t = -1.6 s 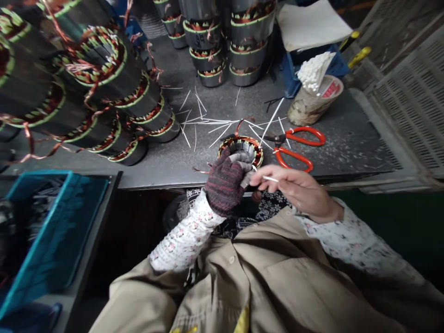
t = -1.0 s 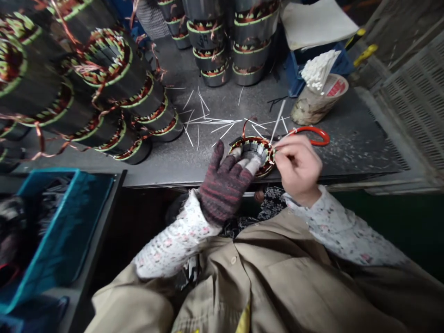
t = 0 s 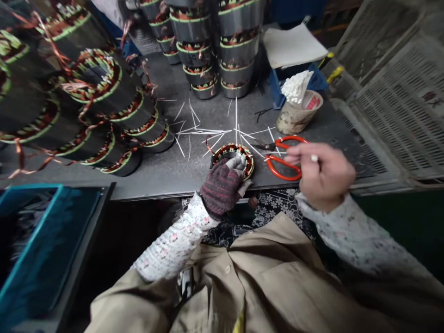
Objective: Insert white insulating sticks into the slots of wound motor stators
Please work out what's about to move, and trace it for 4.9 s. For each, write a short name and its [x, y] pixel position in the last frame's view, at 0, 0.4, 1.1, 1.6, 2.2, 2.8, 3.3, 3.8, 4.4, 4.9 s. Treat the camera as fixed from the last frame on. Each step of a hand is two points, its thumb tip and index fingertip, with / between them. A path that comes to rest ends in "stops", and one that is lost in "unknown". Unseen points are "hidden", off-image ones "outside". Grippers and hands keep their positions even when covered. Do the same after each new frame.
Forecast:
copper-wound motor stator: [233, 164] [233, 163] [233, 164] [233, 163] [231, 163] [232, 164] [235, 164] [232, 167] [225, 171] [224, 170]
red-handled scissors: [281, 154] [281, 154] [281, 154] [281, 154] [281, 154] [281, 154] [281, 154] [281, 154] [266, 167] [260, 169]
white plastic tie stick: [237, 120] [237, 120] [236, 121] [237, 121] [235, 121] [236, 122] [241, 121] [241, 127] [235, 130] [228, 129]
white plastic tie stick: [295, 157] [260, 189] [261, 190] [251, 178] [248, 179] [247, 180] [262, 177] [257, 166] hidden hidden
left hand: [248, 182]/[243, 176] [247, 181]/[246, 159] [248, 181]/[245, 156] [242, 178]/[248, 169] [246, 180]/[250, 174] [245, 179]/[247, 172] [250, 182]/[244, 180] [250, 191]/[243, 165] [237, 195]/[224, 185] [238, 193]/[225, 184]
right hand: [299, 154]/[291, 156] [277, 202]/[269, 208] [278, 192]/[271, 204] [253, 178]/[251, 185] [251, 182]/[262, 195] [252, 180]/[262, 196] [277, 166]/[286, 186] [279, 165]/[277, 157] [257, 165]/[254, 152] [256, 164]/[254, 153]

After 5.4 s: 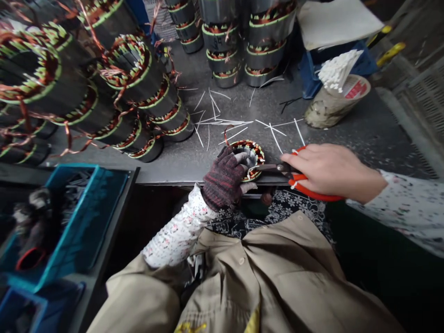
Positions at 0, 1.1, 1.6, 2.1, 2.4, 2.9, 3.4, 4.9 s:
copper-wound motor stator: [244, 160] outside [85, 31] [61, 59] [47, 58] [51, 59] stops
copper-wound motor stator: outside outside outside outside outside outside [204, 15] hidden
red-handled scissors: [298, 174] [291, 138] stops
stack of wound stators: [151, 93] [151, 93] [150, 118] [118, 116] [116, 115] [123, 111] stops
stack of wound stators: [222, 48] [222, 48] [222, 48] [222, 48] [222, 48] [222, 48] [213, 52] [258, 93]
left hand: [255, 186]/[248, 172] [133, 44]/[108, 36] [133, 82]/[111, 63] [106, 94]/[74, 69] [87, 78]/[72, 66] [220, 166]/[209, 143] [217, 165]/[209, 149] [288, 27]/[264, 3]
right hand: [289, 173]/[281, 161] [203, 134]/[197, 113] [172, 132]/[170, 111] [151, 139]/[156, 109] [165, 146]/[162, 122] [223, 77]/[227, 81] [209, 99]/[212, 98] [271, 134]/[269, 136]

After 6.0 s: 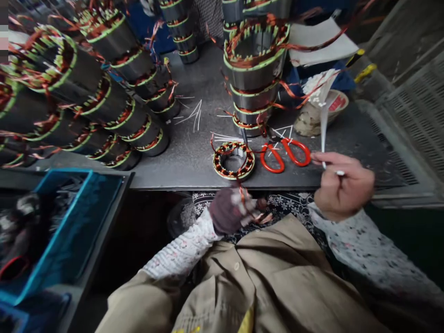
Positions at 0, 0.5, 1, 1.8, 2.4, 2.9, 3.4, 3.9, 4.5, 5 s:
copper-wound motor stator: [234, 161] [234, 161] [234, 159] [234, 159] [235, 159] [235, 159] [236, 159] [240, 160] [241, 160] [243, 163]
red-handled scissors: [282, 152] [282, 152] [282, 152] [282, 152] [282, 152] [282, 152] [282, 152] [282, 152] [282, 152] [296, 152]
white plastic tie stick: [324, 139] [260, 187] [263, 182] [249, 172] [250, 171] [255, 174] [266, 167] [268, 155] [270, 142] [271, 142]
left hand: [257, 210]/[262, 203] [251, 177]/[241, 148] [253, 177]/[240, 148] [245, 170]/[247, 166] [247, 172]/[247, 164] [249, 174]/[250, 161] [253, 175]/[243, 150] [239, 181]/[242, 161] [237, 172]/[237, 172] [233, 179]/[244, 173]
right hand: [322, 171]/[317, 175] [281, 204]/[275, 211] [285, 198]/[278, 203] [252, 172]/[255, 180] [276, 165]/[281, 182] [256, 172]/[267, 189] [280, 153]/[288, 174] [240, 176]/[245, 174] [247, 178]/[248, 179] [304, 161]/[295, 152]

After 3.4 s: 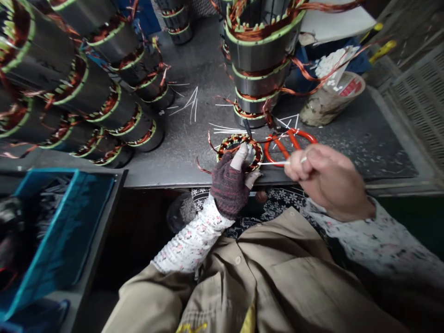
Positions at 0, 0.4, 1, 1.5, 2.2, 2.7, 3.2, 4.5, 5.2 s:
copper-wound motor stator: [240, 154] [243, 156] [244, 155] [246, 158] [245, 156] [245, 156] [246, 155] [245, 156] [253, 154]
red-handled scissors: [286, 143] [286, 143] [286, 143] [304, 144] [339, 143] stops
white plastic tie stick: [276, 164] [276, 149] [276, 134] [278, 134] [273, 117] [274, 115] [274, 116] [273, 116] [280, 108]
white plastic tie stick: hidden hidden hidden hidden [339, 82] [277, 179] [265, 169] [267, 173] [261, 132]
left hand: [258, 171]/[248, 145] [244, 179]/[248, 157] [241, 169]/[240, 168] [236, 176]/[249, 170] [258, 175]/[261, 166] [263, 174]/[262, 148] [257, 167]/[264, 160] [259, 171]/[257, 170] [247, 174]/[253, 165]
right hand: [294, 147]/[301, 170] [245, 173]/[250, 170] [251, 174]/[252, 175] [309, 153]/[299, 144] [346, 92]/[343, 94] [299, 202]/[294, 208] [271, 171]/[268, 179] [293, 181]/[288, 197] [266, 171]/[261, 174]

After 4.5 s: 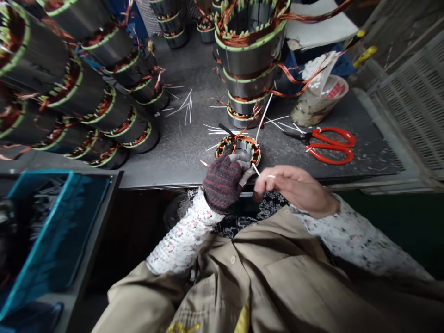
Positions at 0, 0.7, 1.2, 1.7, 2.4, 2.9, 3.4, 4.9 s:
copper-wound motor stator: [238, 155] [246, 154] [247, 153] [249, 151] [240, 153] [240, 153] [240, 153] [240, 157]
white plastic tie stick: [264, 117] [270, 110] [271, 111] [273, 106] [243, 106] [243, 108] [243, 108] [250, 114]
white plastic tie stick: [257, 171] [253, 133] [250, 137] [254, 135] hidden hidden hidden hidden
white plastic tie stick: hidden hidden hidden hidden [315, 117] [269, 180] [260, 168] [258, 168]
left hand: [251, 170]/[249, 169] [240, 173]/[246, 164] [246, 169]/[244, 166] [248, 168]/[248, 166] [256, 173]/[251, 168] [256, 172]/[253, 151] [250, 170]/[244, 141] [258, 175]/[251, 171]
right hand: [280, 178]/[277, 194] [258, 170]/[253, 173] [256, 169]/[254, 173] [257, 167]/[259, 172] [319, 132]/[318, 131] [292, 199]/[286, 207] [263, 168]/[261, 175] [263, 133]/[259, 151]

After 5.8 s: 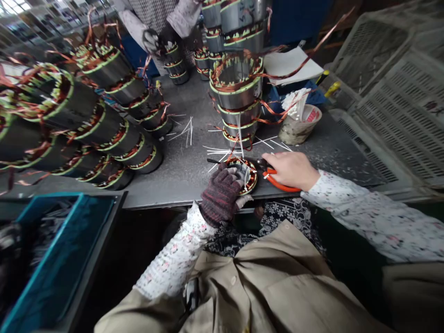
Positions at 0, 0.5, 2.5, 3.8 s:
copper-wound motor stator: [238, 176] [239, 175] [180, 157] [180, 157]
copper-wound motor stator: [237, 79] [237, 79] hidden [234, 171]
red-handled scissors: [276, 174] [291, 186] [298, 164] [298, 164]
white plastic tie stick: hidden hidden [309, 110] [253, 183]
right hand: [269, 169]/[265, 158] [284, 186]/[273, 174] [307, 116]/[302, 116] [255, 183]/[255, 188]

